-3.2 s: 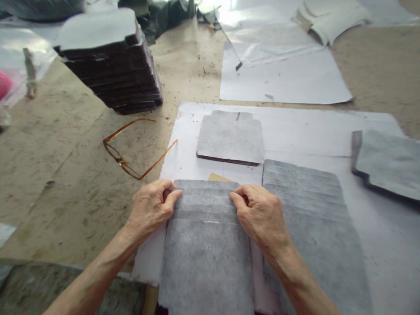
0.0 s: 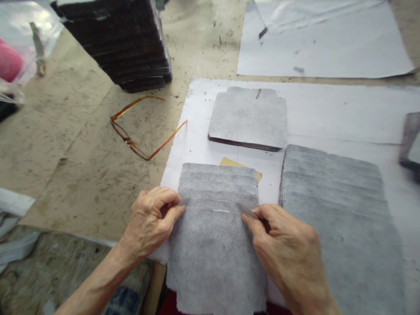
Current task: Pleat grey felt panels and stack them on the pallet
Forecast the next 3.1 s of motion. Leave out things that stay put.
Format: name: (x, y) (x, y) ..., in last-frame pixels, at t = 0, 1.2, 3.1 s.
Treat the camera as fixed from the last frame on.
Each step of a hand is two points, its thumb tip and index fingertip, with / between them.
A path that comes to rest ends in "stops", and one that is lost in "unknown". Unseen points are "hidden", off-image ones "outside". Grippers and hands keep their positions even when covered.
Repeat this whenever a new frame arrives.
left hand: (179, 206)/(176, 212) (181, 218)/(176, 209) (174, 222)/(167, 210)
right hand: (253, 213)/(255, 227) (250, 219)/(255, 218) unknown

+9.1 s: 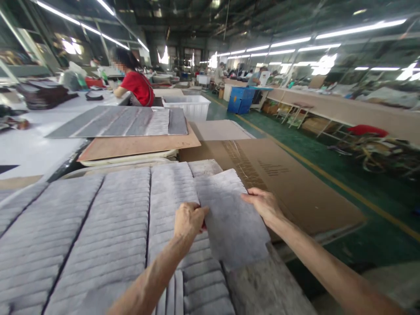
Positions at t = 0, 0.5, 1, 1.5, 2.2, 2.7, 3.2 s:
fanned stack of grey felt panels: (231, 219) (221, 184) (217, 180) (217, 180) (216, 180) stops
left hand: (207, 207)/(207, 217) (203, 179)/(198, 183) (198, 176)/(192, 179) stops
right hand: (241, 193)/(244, 196) (230, 167)/(232, 172) (224, 165)/(227, 168) (223, 166)/(225, 169) (223, 167)/(225, 169) (223, 169)/(226, 171) (220, 171)/(221, 164)

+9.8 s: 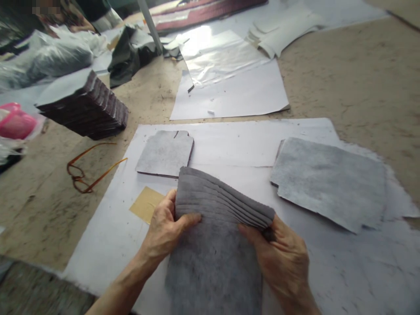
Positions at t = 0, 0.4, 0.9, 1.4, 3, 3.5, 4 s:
fanned stack of grey felt panels: (218, 245) (219, 255) (224, 253) (223, 248) (222, 253) (224, 249) (224, 247)
left hand: (201, 213)/(194, 196) (197, 214)/(197, 200) (196, 213)/(196, 196) (196, 260)/(187, 223) unknown
right hand: (246, 219)/(246, 220) (246, 221)/(246, 217) (245, 217)/(249, 210) (228, 290)/(248, 249) (276, 309)/(253, 280) (260, 242)/(276, 237) (251, 235)/(265, 236)

